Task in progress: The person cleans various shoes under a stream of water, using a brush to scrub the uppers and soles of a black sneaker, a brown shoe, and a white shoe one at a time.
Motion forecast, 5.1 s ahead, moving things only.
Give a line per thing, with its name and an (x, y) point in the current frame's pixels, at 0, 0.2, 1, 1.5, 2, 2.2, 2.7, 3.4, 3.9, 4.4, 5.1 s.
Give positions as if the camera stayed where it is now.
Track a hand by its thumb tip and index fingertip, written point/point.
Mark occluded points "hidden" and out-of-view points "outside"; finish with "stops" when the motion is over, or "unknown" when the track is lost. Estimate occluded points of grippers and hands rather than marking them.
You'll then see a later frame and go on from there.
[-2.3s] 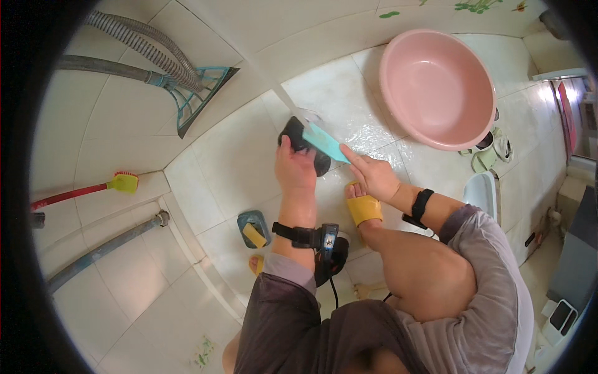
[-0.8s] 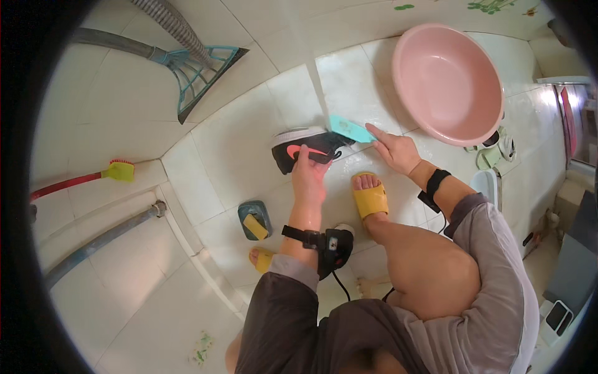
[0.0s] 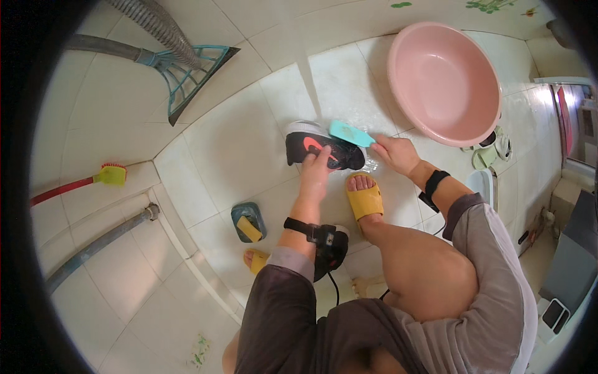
turquoise scrub brush: (356, 136) (348, 136) (352, 141) (322, 131) (355, 137) (336, 144) (349, 133) (330, 147) (328, 141) (333, 157) (327, 152)
black sneaker with pink swoosh: (324, 148) (331, 153) (327, 156) (333, 156) (316, 152) (310, 156) (313, 144) (317, 151) (322, 143) (324, 136) (325, 129)
left hand: (326, 144)/(329, 151) (330, 148)/(331, 157) (333, 153)/(325, 168) (338, 157)/(333, 158) (317, 148)/(318, 161) (305, 146)/(309, 154) (315, 155)/(305, 151) (296, 144)/(311, 142) (298, 145)/(315, 135) (300, 138)/(318, 129) (294, 142)/(312, 130)
right hand: (367, 145)/(366, 140) (367, 146)/(366, 140) (365, 146)/(364, 142) (350, 145)/(349, 140) (367, 148)/(366, 146) (362, 151)/(364, 150) (363, 148)/(366, 141) (346, 163)/(351, 167) (346, 154)/(353, 155) (355, 164)/(360, 164) (351, 161)/(355, 157)

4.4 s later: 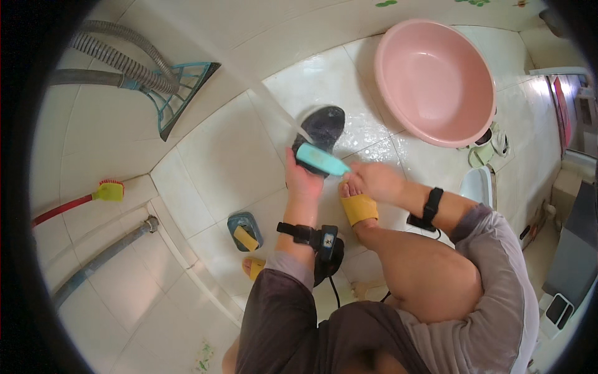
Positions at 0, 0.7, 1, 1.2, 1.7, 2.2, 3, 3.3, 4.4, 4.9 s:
turquoise scrub brush: (326, 163) (320, 159) (319, 159) (336, 132) (325, 137) (331, 133) (343, 140) (343, 140) (325, 150) (333, 140)
black sneaker with pink swoosh: (317, 141) (318, 135) (316, 136) (318, 150) (318, 152) (303, 168) (300, 175) (300, 176) (305, 152) (309, 151)
left hand: (292, 145)/(310, 134) (287, 150)/(304, 136) (286, 150)/(304, 136) (290, 153)/(308, 140) (294, 158)/(307, 144) (290, 166)/(303, 155) (292, 170)/(296, 166) (290, 170)/(295, 165) (282, 159)/(295, 148) (291, 156)/(302, 151)
right hand: (348, 170)/(354, 169) (344, 167)/(349, 162) (345, 164)/(350, 157) (349, 151)/(356, 149) (342, 151)/(350, 146) (345, 147)/(350, 145) (355, 148)/(351, 138) (354, 147)/(351, 140) (346, 161)/(345, 155) (349, 153)/(350, 145)

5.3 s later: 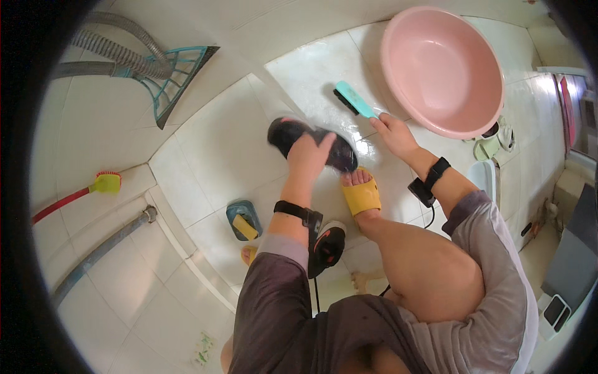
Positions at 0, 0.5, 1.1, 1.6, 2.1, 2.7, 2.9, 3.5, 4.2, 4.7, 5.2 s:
turquoise scrub brush: (358, 103) (349, 112) (358, 95) (343, 99) (353, 99) (350, 115) (353, 105) (334, 146) (330, 137) (330, 128) (312, 137)
black sneaker with pink swoosh: (313, 143) (296, 150) (330, 142) (303, 146) (328, 167) (342, 176) (315, 142) (303, 146) (295, 141) stops
left hand: (332, 136)/(313, 144) (306, 168)/(306, 160) (320, 170)/(322, 165) (301, 162)/(302, 159) (313, 172)/(320, 159) (332, 178)/(336, 167) (312, 167)/(315, 158) (306, 164)/(302, 151) (303, 163)/(292, 138) (294, 161)/(277, 131) (292, 163)/(272, 140)
right hand: (372, 121)/(376, 125) (364, 129)/(369, 135) (356, 111)/(358, 121) (341, 118)/(345, 122) (357, 121)/(360, 125) (356, 125)/(361, 142) (355, 126)/(358, 133) (360, 147)/(361, 147) (355, 129)/(361, 124) (346, 121)/(359, 121) (326, 132)/(334, 126)

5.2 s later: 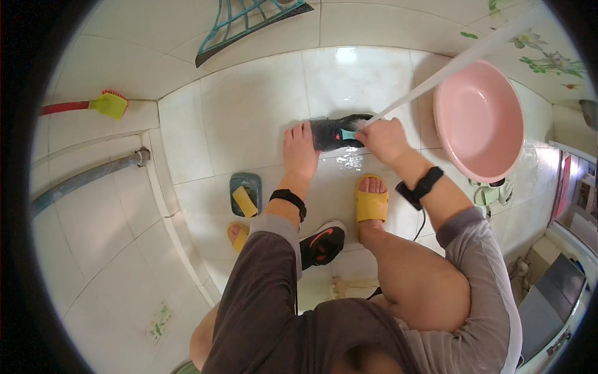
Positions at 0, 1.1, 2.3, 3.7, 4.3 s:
turquoise scrub brush: (349, 135) (368, 108) (396, 105) (379, 99) (349, 156)
black sneaker with pink swoosh: (331, 134) (339, 124) (349, 131) (343, 132) (334, 115)
left hand: (317, 152)/(306, 123) (317, 151)/(309, 121) (342, 156)/(335, 146) (331, 175)/(325, 160) (331, 154)/(325, 144)
right hand: (366, 135)/(373, 132) (407, 112)/(405, 112) (409, 133)/(414, 143) (386, 133)/(393, 128) (380, 168)/(391, 167)

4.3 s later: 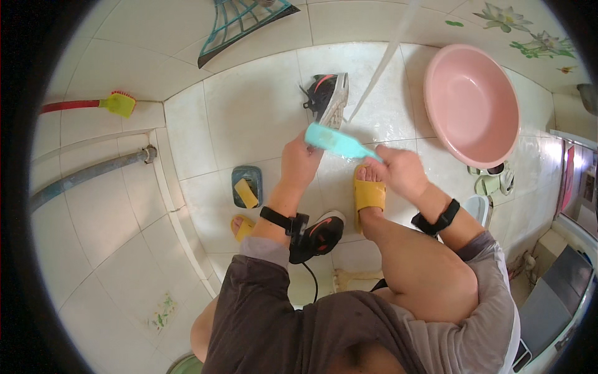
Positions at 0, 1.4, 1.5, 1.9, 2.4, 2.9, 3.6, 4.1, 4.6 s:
turquoise scrub brush: (342, 144) (336, 100) (334, 118) (354, 91) (379, 98) (380, 100) (363, 115) stops
black sneaker with pink swoosh: (327, 107) (334, 108) (340, 103) (347, 118) (342, 118) (340, 118) (334, 114) (333, 114) (336, 119)
left hand: (325, 143)/(319, 134) (334, 132)/(333, 122) (335, 132)/(335, 122) (336, 140)/(336, 131) (323, 142)/(323, 134) (319, 142)/(318, 135) (319, 138)/(319, 132) (323, 138)/(323, 131) (324, 144)/(323, 137)
right hand: (372, 154)/(384, 153) (359, 126)/(370, 127) (354, 134)/(367, 133) (367, 118)/(377, 122) (380, 117)/(384, 125) (382, 118)/(380, 124) (382, 132)/(384, 139) (389, 130)/(393, 137) (379, 131)/(380, 137)

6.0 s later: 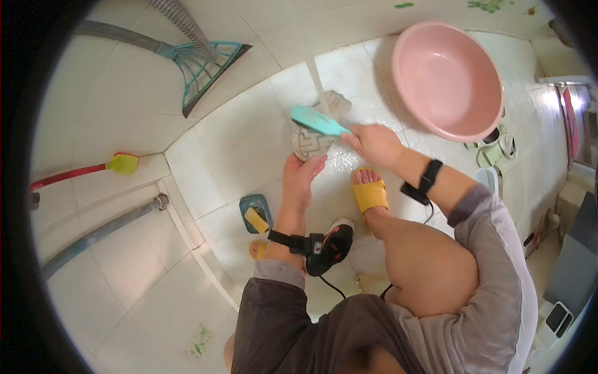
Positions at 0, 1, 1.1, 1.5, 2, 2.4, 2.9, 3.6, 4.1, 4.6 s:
turquoise scrub brush: (321, 122) (323, 140) (337, 123) (344, 102) (331, 128) (319, 140) (351, 99) (353, 119) (354, 124) (352, 114)
black sneaker with pink swoosh: (318, 129) (314, 119) (315, 124) (316, 126) (313, 124) (313, 121) (317, 131) (295, 182) stops
black sneaker with pink swoosh: (331, 248) (331, 248) (331, 248) (331, 248) (331, 248) (331, 248) (331, 248) (331, 248) (333, 244) (344, 172)
left hand: (315, 156)/(313, 146) (292, 144)/(306, 137) (293, 143)/(307, 137) (294, 145)/(307, 140) (290, 146)/(301, 140) (295, 144)/(301, 137) (302, 148)/(300, 140) (330, 239)/(325, 235) (339, 259)/(336, 250) (328, 160)/(336, 157)
right hand: (339, 142)/(352, 144) (356, 151)/(362, 145) (357, 146)/(364, 141) (357, 120)/(366, 125) (353, 147)/(362, 146) (344, 152)/(353, 153) (362, 115)/(369, 122) (370, 133)/(379, 139) (367, 144)/(375, 144) (351, 130)/(350, 139)

